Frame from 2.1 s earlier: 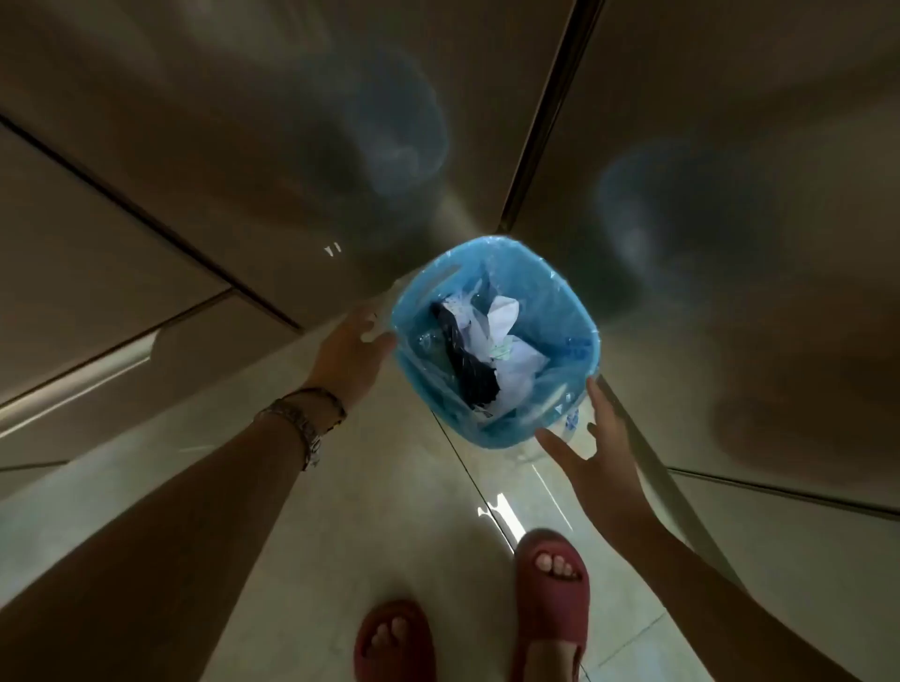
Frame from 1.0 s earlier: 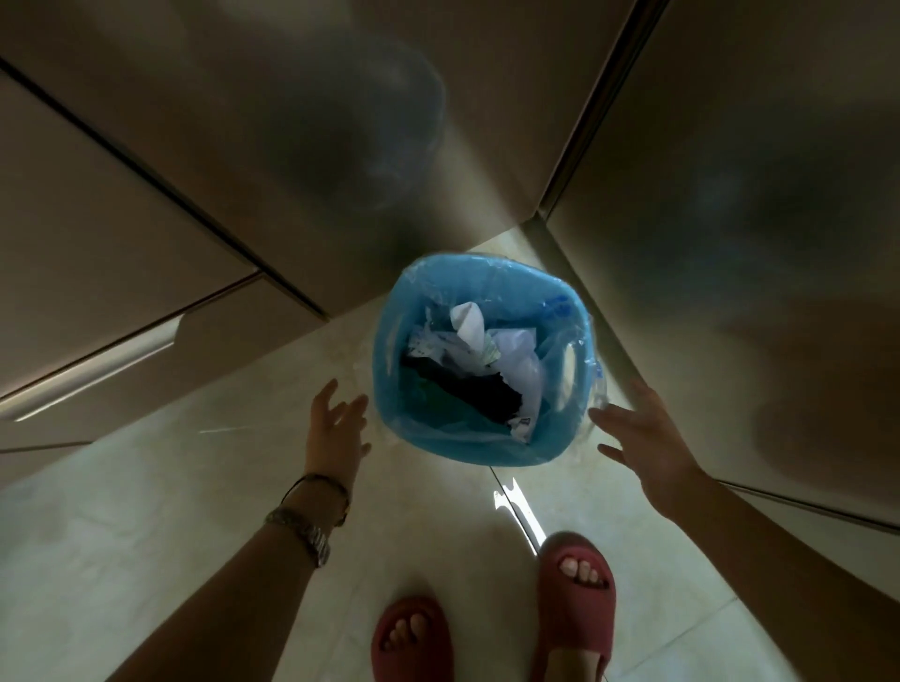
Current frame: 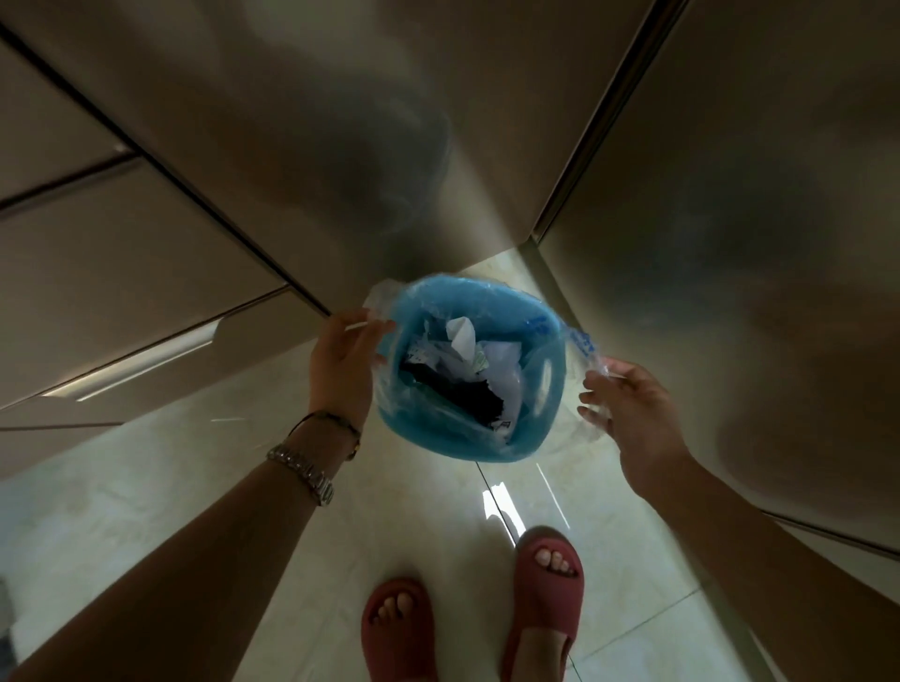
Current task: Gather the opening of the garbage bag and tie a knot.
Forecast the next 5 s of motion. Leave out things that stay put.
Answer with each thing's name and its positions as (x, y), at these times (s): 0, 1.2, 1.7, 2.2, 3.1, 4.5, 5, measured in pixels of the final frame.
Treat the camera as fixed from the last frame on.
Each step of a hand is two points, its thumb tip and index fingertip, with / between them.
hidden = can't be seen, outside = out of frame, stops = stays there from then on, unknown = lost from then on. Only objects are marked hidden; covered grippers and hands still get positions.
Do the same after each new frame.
translucent plastic garbage bag: (470, 371) (488, 351) (492, 351) (496, 352) (500, 362) (507, 364) (499, 359)
left hand: (383, 319)/(381, 318) (443, 328)/(418, 309) (480, 313)/(477, 288) (465, 286)/(477, 278) (510, 317)/(506, 307) (498, 337)/(484, 351) (495, 318)/(496, 314)
right hand: (585, 376)/(592, 363) (542, 346)/(547, 334) (526, 321)/(527, 307) (526, 331)/(527, 287) (508, 327)/(510, 312) (539, 313)/(531, 311) (533, 310)/(534, 311)

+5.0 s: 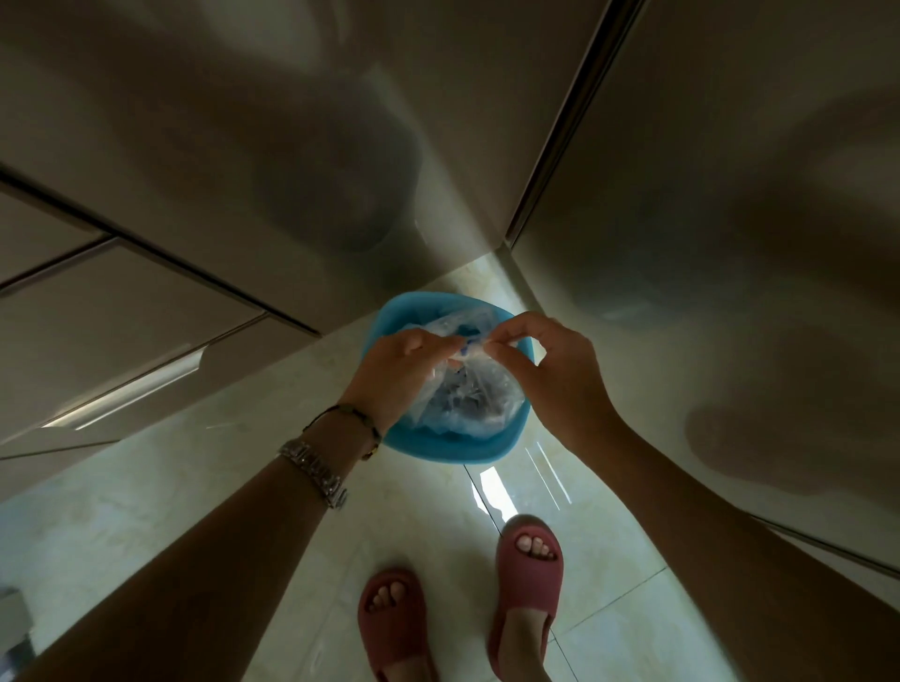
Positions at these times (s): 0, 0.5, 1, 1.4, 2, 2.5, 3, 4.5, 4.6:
left hand: (456, 344)/(459, 337) (452, 341)/(445, 335) (428, 341)/(423, 349) (375, 360)/(367, 368) (355, 356)/(348, 364) (375, 340)/(372, 332) (399, 340)/(385, 333) (463, 369)/(446, 351) (458, 362)/(444, 344)
right hand: (490, 337)/(491, 337) (495, 344)/(494, 344) (516, 358)/(509, 358) (559, 380)/(557, 383) (577, 382)/(573, 383) (552, 382)/(559, 375) (529, 375)/(539, 369) (474, 396)/(486, 370) (475, 397)/(484, 381)

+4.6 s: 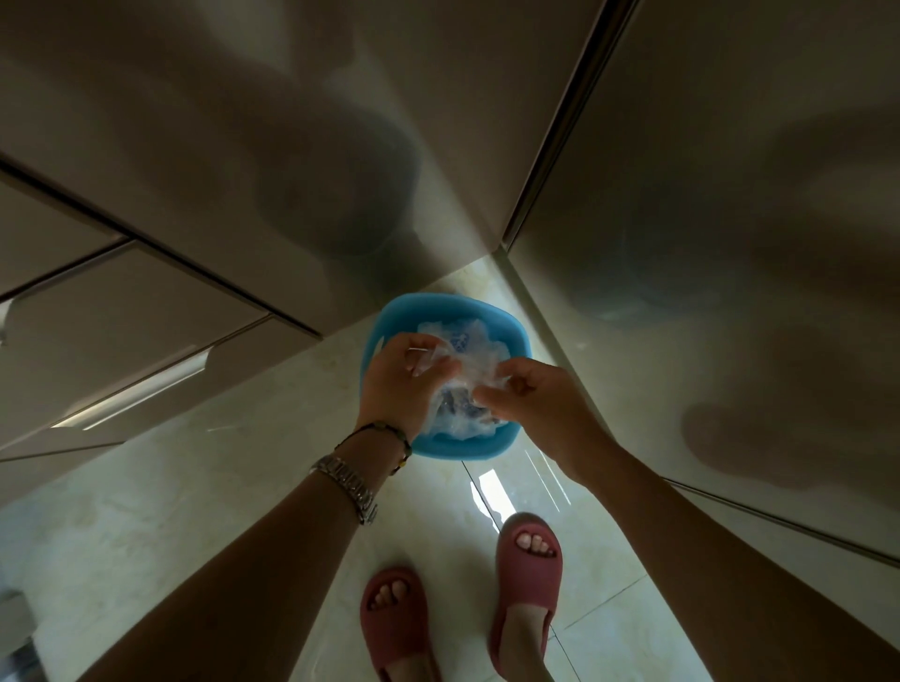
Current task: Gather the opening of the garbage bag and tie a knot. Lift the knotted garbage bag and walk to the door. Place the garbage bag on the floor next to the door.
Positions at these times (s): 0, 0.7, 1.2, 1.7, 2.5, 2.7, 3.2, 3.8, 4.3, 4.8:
translucent plastic garbage bag: (463, 380) (450, 380) (438, 383) (404, 406) hidden hidden hidden hidden hidden hidden
left hand: (458, 359)/(443, 342) (425, 371)/(432, 342) (428, 392)/(427, 364) (242, 404)/(278, 395) unknown
right hand: (475, 393)/(483, 377) (461, 367)/(452, 366) (445, 373)/(457, 355) (394, 331)/(423, 287) unknown

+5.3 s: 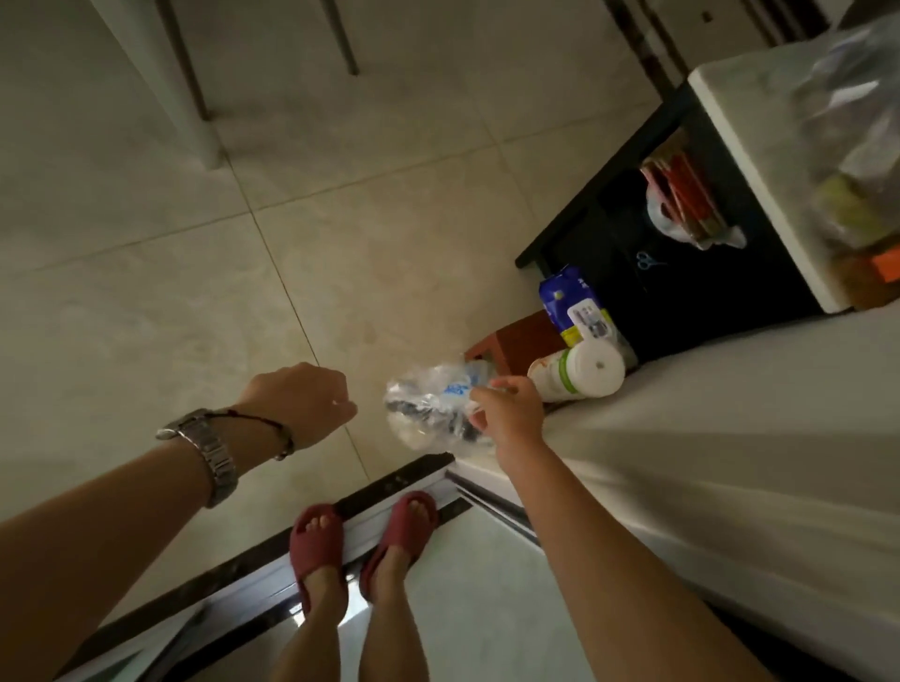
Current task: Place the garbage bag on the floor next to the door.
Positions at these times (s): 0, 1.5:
translucent plastic garbage bag: (437, 408) (457, 386)
left hand: (360, 390)/(350, 393) (386, 390)/(380, 397)
right hand: (473, 391)/(488, 381) (500, 388)/(522, 398)

